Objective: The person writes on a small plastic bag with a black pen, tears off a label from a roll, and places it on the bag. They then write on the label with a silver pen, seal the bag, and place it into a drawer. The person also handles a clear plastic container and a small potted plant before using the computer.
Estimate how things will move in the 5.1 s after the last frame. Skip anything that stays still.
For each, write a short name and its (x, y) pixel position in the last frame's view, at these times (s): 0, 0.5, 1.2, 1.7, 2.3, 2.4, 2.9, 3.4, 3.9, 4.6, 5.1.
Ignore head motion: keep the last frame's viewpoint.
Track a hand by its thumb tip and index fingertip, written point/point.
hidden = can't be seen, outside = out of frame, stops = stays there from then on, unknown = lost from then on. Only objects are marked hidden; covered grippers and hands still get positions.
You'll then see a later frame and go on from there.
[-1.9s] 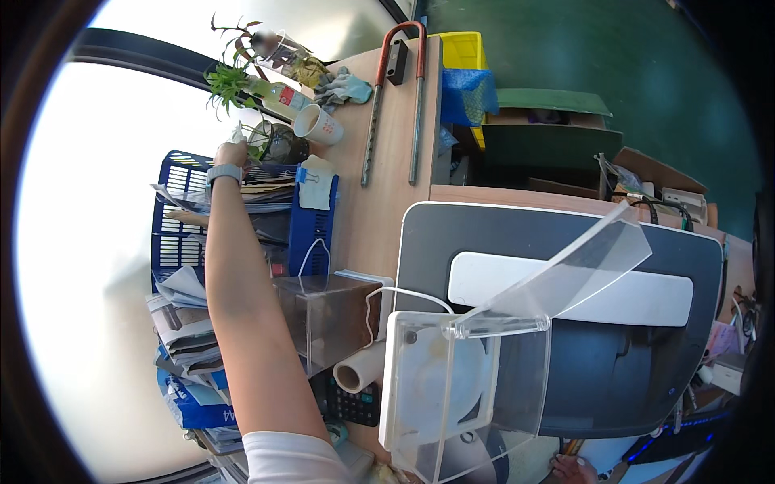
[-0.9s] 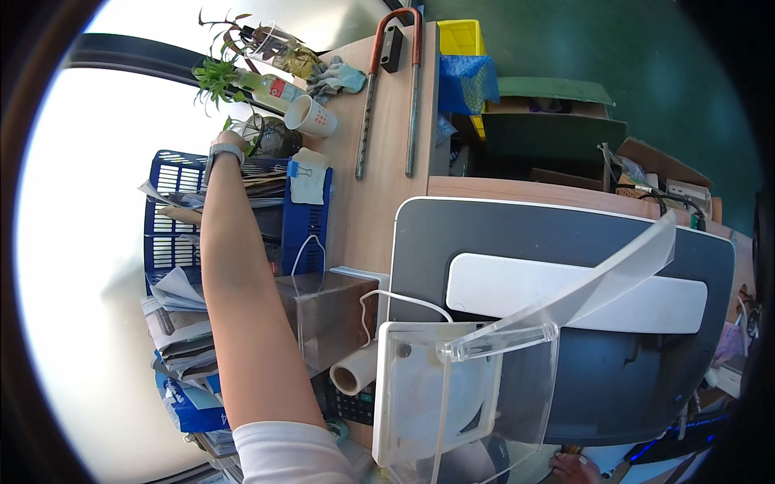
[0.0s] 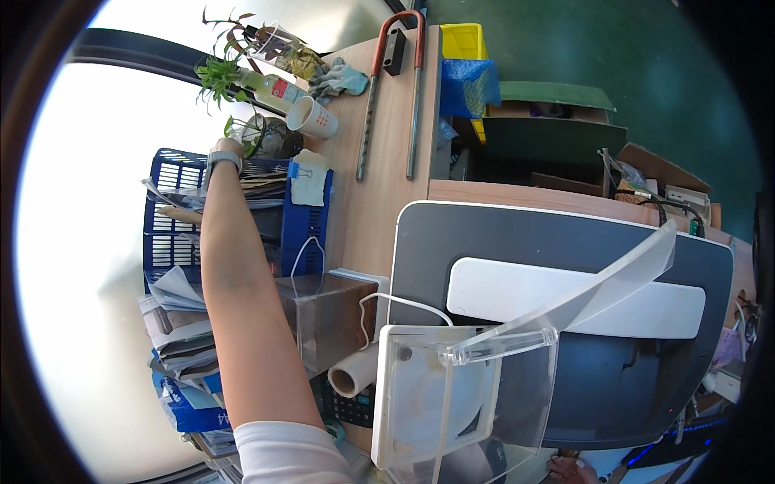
small clear plastic bag: hidden hidden (261, 108) outside outside outside hidden outside outside (514, 437) outside
clear plastic container with hinged lid: (465, 401) (465, 401) (465, 401) (465, 401) (465, 401) (465, 401) (465, 401) (465, 401) (465, 401) (440, 441) outside
left hand: (237, 150)/(231, 150) (246, 145)/(233, 151) (277, 116)/(263, 121) outside outside outside unknown

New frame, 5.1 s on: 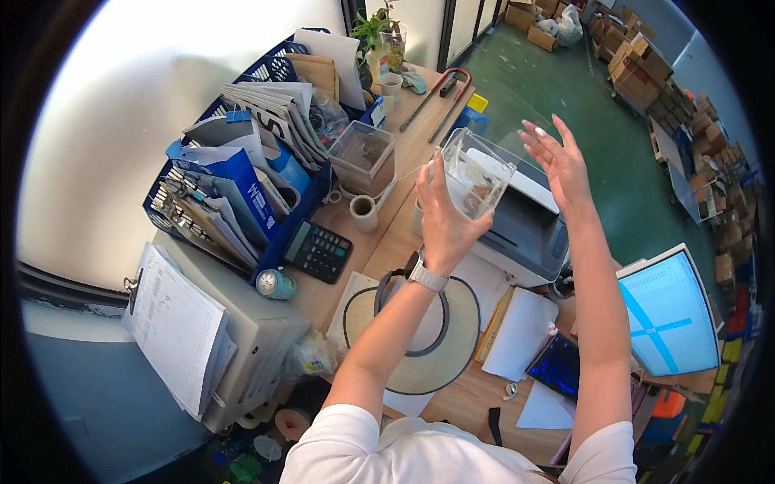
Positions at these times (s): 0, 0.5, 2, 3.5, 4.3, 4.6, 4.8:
small clear plastic bag: (476, 191) (463, 160) hidden hidden hidden hidden hidden
clear plastic container with hinged lid: (472, 175) (463, 148) (358, 135) (395, 171) stops
left hand: (487, 214)/(432, 153) (479, 178)/(436, 129) (366, 156)/(328, 129) (494, 451)/(507, 429) outside/(511, 481) (476, 482)/(491, 479) (505, 468)/(520, 465)
right hand: (545, 134)/(547, 120) (520, 227)/(512, 205) (514, 327)/(513, 312) outside (587, 452)/(592, 448) (576, 467)/(579, 463) (603, 436)/(608, 433)

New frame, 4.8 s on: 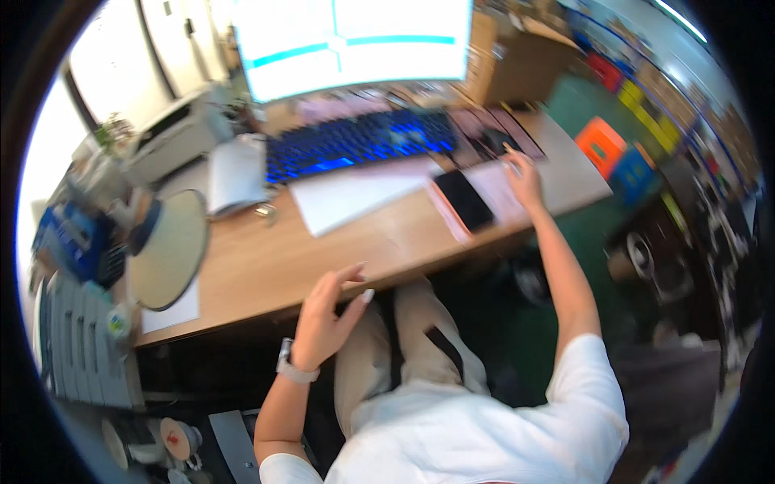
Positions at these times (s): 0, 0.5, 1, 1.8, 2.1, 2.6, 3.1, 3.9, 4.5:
black computer mouse: (496, 143) (485, 133) (486, 134) (487, 134) (478, 119) (478, 126) stops
black smartphone: (463, 201) (463, 201) (463, 201) (463, 201) (463, 201) (463, 201) (463, 201) (441, 223) (431, 209)
pink perforated paper form: (488, 194) (488, 194) (488, 194) (488, 194) (488, 194) (488, 194) (488, 194) (477, 213) (467, 215)
left hand: (360, 300)/(360, 269) (296, 177)/(285, 147) (305, 182)/(290, 147) (314, 198)/(304, 160) (310, 194)/(304, 157) (305, 182)/(295, 149) (327, 194)/(329, 158) (426, 281)/(437, 252) (430, 257)/(451, 238)
right hand: (507, 168)/(507, 159) (483, 138)/(488, 121) (484, 140)/(490, 122) (485, 139)/(495, 125) (477, 126)/(482, 110) (477, 132)/(482, 113) (469, 130)/(475, 114) stops

